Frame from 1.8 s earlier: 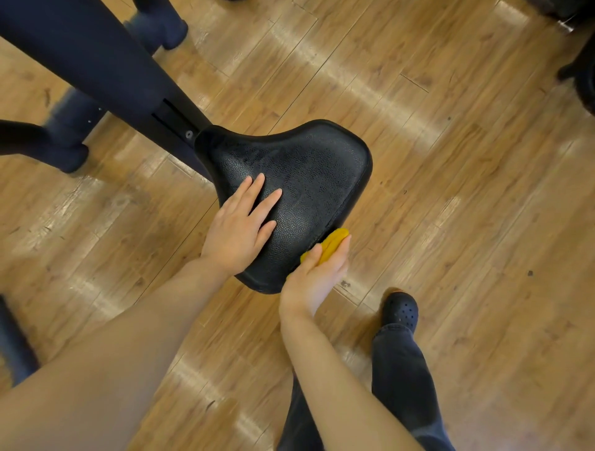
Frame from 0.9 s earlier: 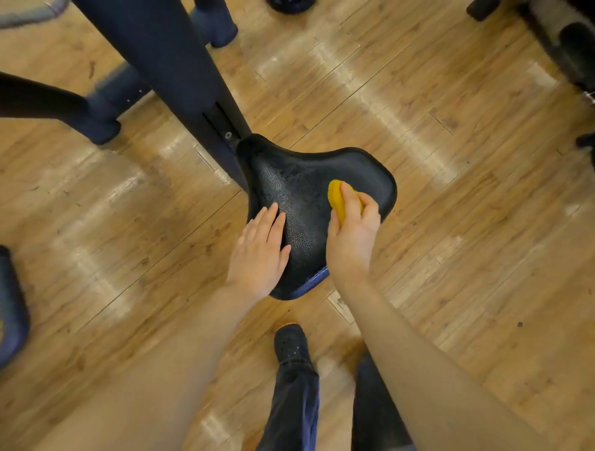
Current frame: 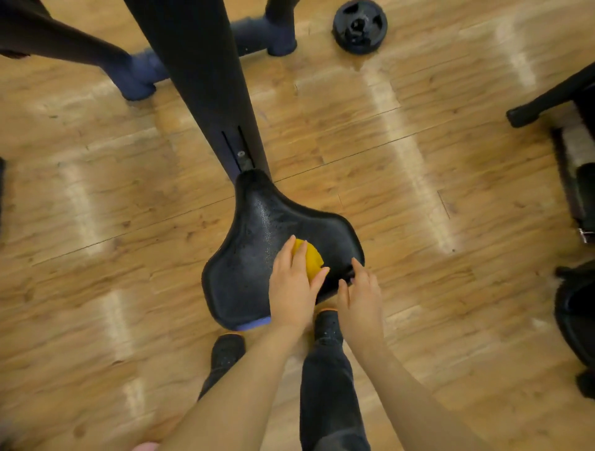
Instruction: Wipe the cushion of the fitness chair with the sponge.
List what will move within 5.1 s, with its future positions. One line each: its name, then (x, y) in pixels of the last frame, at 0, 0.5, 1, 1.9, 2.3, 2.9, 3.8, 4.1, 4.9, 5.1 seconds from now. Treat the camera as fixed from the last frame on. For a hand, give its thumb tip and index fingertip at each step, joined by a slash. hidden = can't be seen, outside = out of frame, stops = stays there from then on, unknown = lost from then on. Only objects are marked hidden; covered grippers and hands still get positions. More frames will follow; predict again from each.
yellow sponge: (308, 259) (270, 241) (241, 192) (230, 230) (234, 192) (233, 214) (227, 234) (207, 265) (204, 296) (209, 308)
left hand: (323, 267)/(304, 242) (277, 250)/(267, 227) (243, 196)/(234, 174) (232, 230)/(229, 215) (239, 186)/(233, 180) (233, 213)/(232, 198) (229, 229)/(231, 221) (208, 259)/(211, 251) (199, 288)/(196, 283) (200, 300)/(200, 295)
right hand: (342, 281)/(353, 258) (322, 238)/(325, 220) (266, 216)/(270, 197) (266, 218)/(272, 196) (267, 218)/(272, 196) (265, 217)/(272, 195) (265, 217)/(272, 196) (265, 217)/(272, 195) (233, 281)/(231, 256) (234, 280)/(230, 256)

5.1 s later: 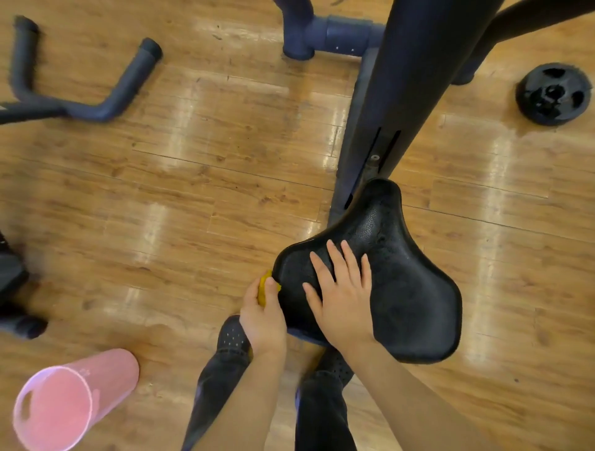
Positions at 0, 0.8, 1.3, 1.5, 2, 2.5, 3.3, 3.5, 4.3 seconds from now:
yellow sponge: (266, 289) (265, 296) (267, 296) (268, 301) (286, 333) (281, 338) (308, 289) (328, 286) (329, 282)
left hand: (266, 278)/(266, 272) (266, 288)/(264, 275) (265, 292)/(260, 277) (261, 293)/(260, 281) (288, 328)/(271, 323) (286, 334)/(263, 332) (317, 293)/(293, 274) (350, 284)/(324, 271) (338, 293)/(329, 274)
right hand: (309, 281)/(317, 253) (309, 279)/(317, 252) (305, 281)/(301, 255) (305, 292)/(295, 266) (320, 301)/(303, 273) (338, 305)/(320, 278) (363, 283)/(354, 255) (372, 279)/(363, 252) (396, 285)/(388, 257)

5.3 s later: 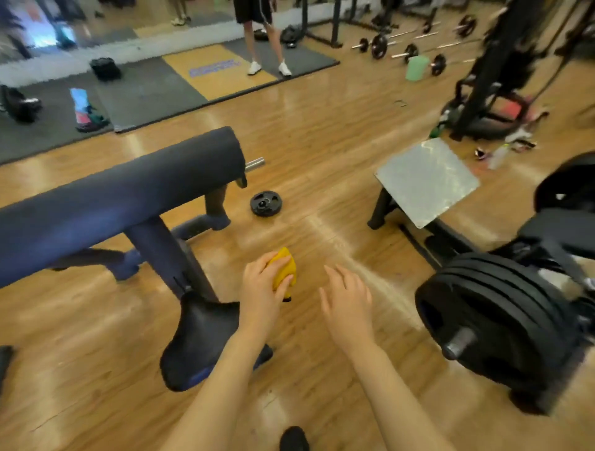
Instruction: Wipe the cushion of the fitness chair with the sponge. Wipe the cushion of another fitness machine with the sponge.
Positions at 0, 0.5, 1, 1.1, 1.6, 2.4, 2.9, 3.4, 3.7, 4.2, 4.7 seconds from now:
yellow sponge: (283, 271) outside hidden hidden hidden hidden hidden hidden hidden hidden hidden
left hand: (290, 277)/(287, 258) outside unknown
right hand: (322, 287)/(327, 266) outside unknown

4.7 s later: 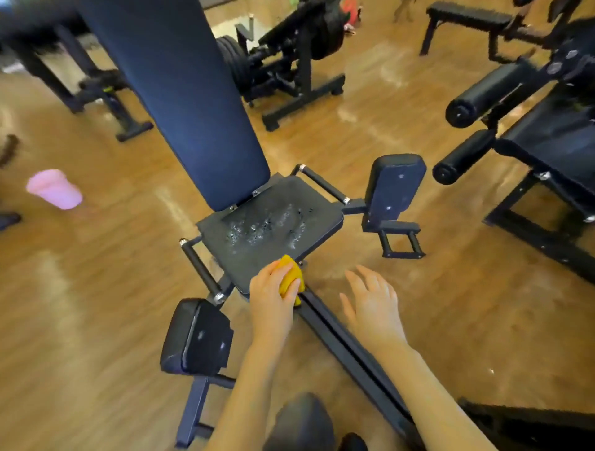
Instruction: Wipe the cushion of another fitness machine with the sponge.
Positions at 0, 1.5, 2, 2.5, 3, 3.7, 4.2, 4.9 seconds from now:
yellow sponge: (290, 278) (212, 221) (221, 238) (208, 232) (215, 244) (214, 246) (205, 237) (213, 234)
left hand: (295, 280)/(290, 265) (214, 222)/(207, 217) (222, 234)/(213, 234) (212, 232)/(201, 228) (223, 247)/(210, 239) (220, 243)/(210, 242) (211, 238)/(202, 234) (218, 230)/(212, 231)
right hand: (346, 301)/(350, 276) (254, 215)/(244, 204) (251, 226)/(243, 216) (244, 223)/(241, 215) stops

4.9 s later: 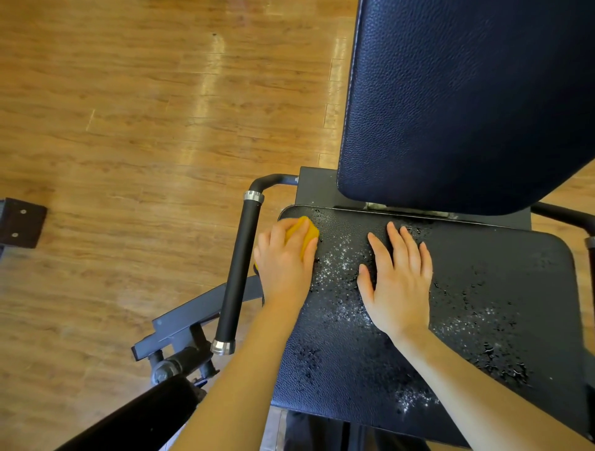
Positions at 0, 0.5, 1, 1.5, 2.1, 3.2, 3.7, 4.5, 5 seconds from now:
yellow sponge: (301, 234) (303, 236) (302, 275) (310, 268) (318, 247) (325, 254) (336, 278) (332, 302) (344, 268)
left hand: (313, 238)/(305, 223) (317, 235)/(313, 221) (312, 286)/(311, 266) (321, 271)/(321, 255) (329, 253)/(326, 233) (339, 258)/(336, 235) (346, 284)/(344, 264) (344, 306)/(338, 288) (360, 272)/(358, 255)
right hand: (368, 262)/(378, 235) (367, 262)/(377, 235) (367, 263)/(378, 235) (367, 262)/(377, 235) (366, 263)/(378, 235) (372, 264)/(384, 231) (404, 277)/(412, 250) stops

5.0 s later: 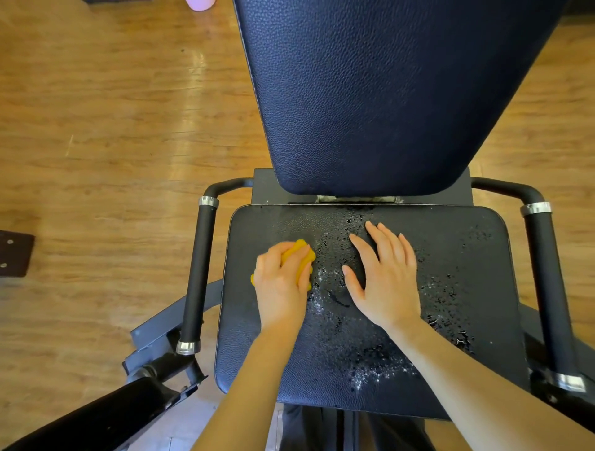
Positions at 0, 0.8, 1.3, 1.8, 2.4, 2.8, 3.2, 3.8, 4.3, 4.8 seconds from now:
yellow sponge: (293, 259) (303, 246) (311, 222) (306, 269) (308, 285) (319, 234) (308, 310) (292, 334) (292, 287) (286, 275)
left hand: (308, 261)/(305, 245) (314, 252)/(310, 233) (324, 220)/(318, 208) (318, 270)/(318, 255) (314, 284)/(316, 273) (332, 236)/(330, 222) (317, 306)/(318, 296) (304, 321)/(300, 315) (310, 282)/(307, 281) (300, 274)/(298, 261)
right hand: (348, 263)/(358, 235) (348, 263)/(358, 236) (349, 262)/(358, 235) (348, 263)/(357, 235) (348, 262)/(358, 235) (350, 263)/(359, 234) (349, 261)/(358, 234) (340, 296)/(346, 270) stops

